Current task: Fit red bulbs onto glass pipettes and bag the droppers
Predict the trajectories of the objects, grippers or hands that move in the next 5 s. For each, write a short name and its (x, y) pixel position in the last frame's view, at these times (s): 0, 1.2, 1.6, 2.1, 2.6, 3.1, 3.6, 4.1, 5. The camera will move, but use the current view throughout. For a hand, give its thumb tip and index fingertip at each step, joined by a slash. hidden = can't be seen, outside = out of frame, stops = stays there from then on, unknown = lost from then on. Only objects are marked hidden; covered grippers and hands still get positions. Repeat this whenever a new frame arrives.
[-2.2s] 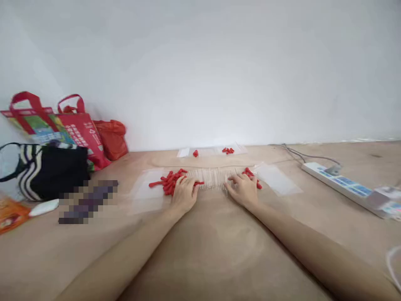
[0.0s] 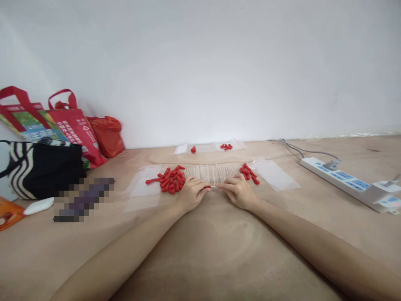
red rubber bulb: (207, 188) (208, 192) (207, 191) (207, 186) (252, 164) hidden hidden hidden hidden
glass pipette: (216, 187) (216, 191) (216, 191) (217, 186) (261, 172) hidden hidden hidden hidden
red rubber bulb: hidden hidden hidden hidden hidden (248, 170) (235, 172) (221, 188) (222, 182)
glass pipette: hidden hidden hidden hidden hidden hidden hidden (195, 177) (210, 182)
left hand: (210, 188)/(211, 189) (213, 193)/(211, 196) (211, 193)/(211, 194) (208, 189)/(209, 184) (201, 187)/(202, 182) (202, 188)/(202, 185) (199, 179)/(196, 177) (198, 171)/(194, 172) (207, 186)/(209, 186)
right hand: (223, 190)/(215, 187) (219, 191)/(217, 195) (218, 191)/(216, 193) (222, 185)/(221, 187) (259, 169)/(260, 172) (247, 170)/(249, 170) (238, 173)/(238, 173) (224, 189)/(224, 189) (227, 184)/(218, 180)

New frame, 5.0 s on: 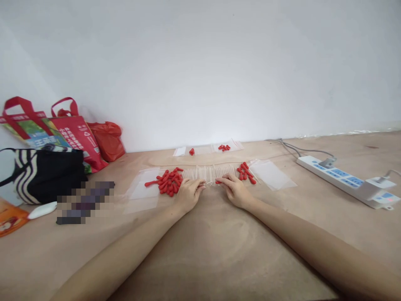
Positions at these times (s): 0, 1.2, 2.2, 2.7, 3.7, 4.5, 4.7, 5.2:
red rubber bulb: (219, 182) (220, 189) (219, 196) (222, 181) (250, 165) hidden hidden hidden
glass pipette: (207, 183) (212, 189) (212, 195) (210, 186) (259, 175) hidden hidden hidden
left hand: (204, 187)/(206, 187) (207, 191)/(213, 190) (208, 195)/(214, 197) (206, 189)/(206, 192) (204, 191)/(205, 190) (197, 172)/(193, 172) stops
right hand: (223, 185)/(215, 181) (220, 191)/(214, 190) (216, 197)/(215, 196) (219, 191)/(220, 180) (249, 164)/(254, 162) (240, 176)/(245, 179) (238, 177)/(244, 179) (242, 174)/(245, 179)

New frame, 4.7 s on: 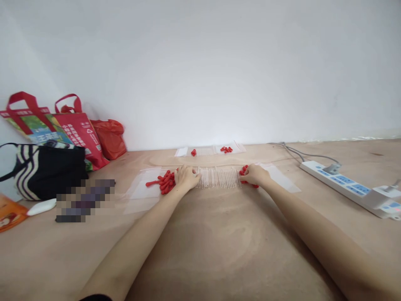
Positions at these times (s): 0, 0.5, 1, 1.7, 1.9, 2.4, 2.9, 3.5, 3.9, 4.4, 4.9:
red rubber bulb: (242, 173) (243, 172) (229, 171) (223, 194) (222, 194) (223, 192) (222, 195) stops
glass pipette: hidden (200, 178) (201, 176) (212, 194) (213, 193) (213, 193) (215, 195) stops
left hand: (201, 174)/(195, 175) (201, 174)/(196, 174) (201, 174)/(200, 176) (208, 194)/(206, 195) (209, 193)/(207, 196) (209, 193)/(208, 195) (210, 195)/(214, 197) (206, 198)/(213, 201) (210, 196)/(212, 197) (209, 197)/(209, 201) (209, 197)/(209, 199)
right hand: (241, 179)/(246, 182) (244, 177)/(247, 182) (231, 172)/(231, 174) (221, 197)/(221, 197) (220, 197)/(220, 197) (221, 195)/(221, 196) (222, 198)/(216, 197) (220, 201)/(216, 201) (219, 198)/(217, 198) stops

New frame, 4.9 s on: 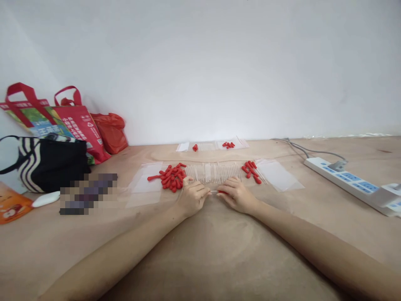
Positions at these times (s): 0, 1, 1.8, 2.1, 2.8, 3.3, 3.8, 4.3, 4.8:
red rubber bulb: (221, 192) (255, 165) hidden hidden hidden hidden hidden hidden hidden
glass pipette: (213, 191) (263, 175) hidden hidden hidden hidden hidden hidden hidden
red rubber bulb: hidden hidden (237, 166) (221, 183) (224, 180) (221, 180) (221, 183) (220, 185) (221, 187)
glass pipette: hidden hidden hidden hidden (206, 173) (210, 182) (211, 184) (211, 185) (213, 187)
left hand: (210, 192)/(210, 194) (209, 191)/(209, 183) (207, 185)/(205, 182) (207, 170)/(202, 171) (208, 170)/(204, 169) (203, 183)/(207, 183) (206, 185)/(209, 186) (206, 186)/(209, 187) (207, 188)/(212, 188)
right hand: (219, 194)/(217, 195) (254, 163)/(257, 164) (237, 164)/(239, 168) (221, 185)/(219, 179) (226, 184)/(225, 183) (224, 182)/(219, 178) (222, 186)/(217, 185) (222, 189)/(215, 186) (220, 190)/(214, 188)

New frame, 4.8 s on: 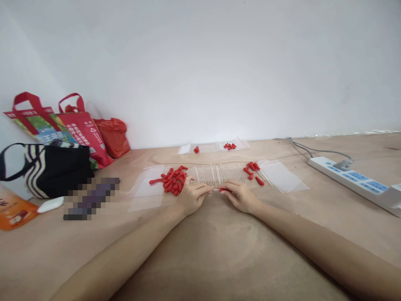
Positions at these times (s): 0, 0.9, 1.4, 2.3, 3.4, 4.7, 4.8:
red rubber bulb: (224, 190) (223, 195) (225, 196) (228, 190) (268, 165) hidden hidden
glass pipette: (216, 190) (216, 194) (215, 195) (215, 192) (274, 177) hidden hidden
left hand: (209, 190)/(214, 191) (208, 194)/(216, 195) (208, 194)/(216, 197) (212, 193)/(211, 196) (212, 192)/(212, 194) (215, 169)/(211, 169) (213, 166)/(211, 166)
right hand: (223, 193)/(216, 191) (221, 197)/(219, 197) (219, 198)/(219, 197) (222, 196)/(223, 193) (259, 164)/(266, 164) (248, 169)/(253, 175) (243, 168)/(246, 172)

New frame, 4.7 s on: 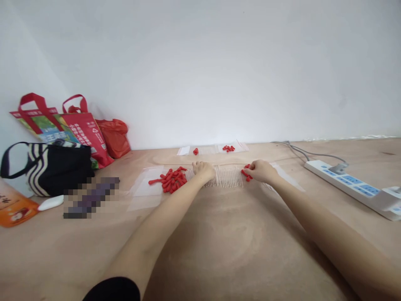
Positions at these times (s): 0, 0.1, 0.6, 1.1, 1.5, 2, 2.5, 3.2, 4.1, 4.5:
red rubber bulb: (247, 167) (244, 170) (223, 184) (220, 186) (219, 189) (220, 192) (221, 193) (221, 195) (222, 180) (253, 150)
glass pipette: (212, 170) (212, 164) (208, 186) (210, 188) (211, 189) (212, 192) (212, 193) (210, 194) (212, 186) (250, 170)
left hand: (213, 170)/(210, 171) (212, 168)/(210, 168) (200, 189)/(205, 189) (203, 189)/(207, 191) (203, 191)/(209, 191) (202, 192)/(211, 194) (204, 193)/(211, 195) (204, 192)/(207, 197) (207, 190)/(210, 192) (210, 196)/(212, 192)
right hand: (246, 171)/(251, 177) (241, 170)/(243, 174) (223, 186)/(218, 183) (221, 189)/(215, 187) (219, 192)/(213, 190) (219, 194)/(217, 195) (218, 196)/(217, 196) (218, 197)/(217, 197) (216, 184)/(218, 181) (249, 155)/(245, 152)

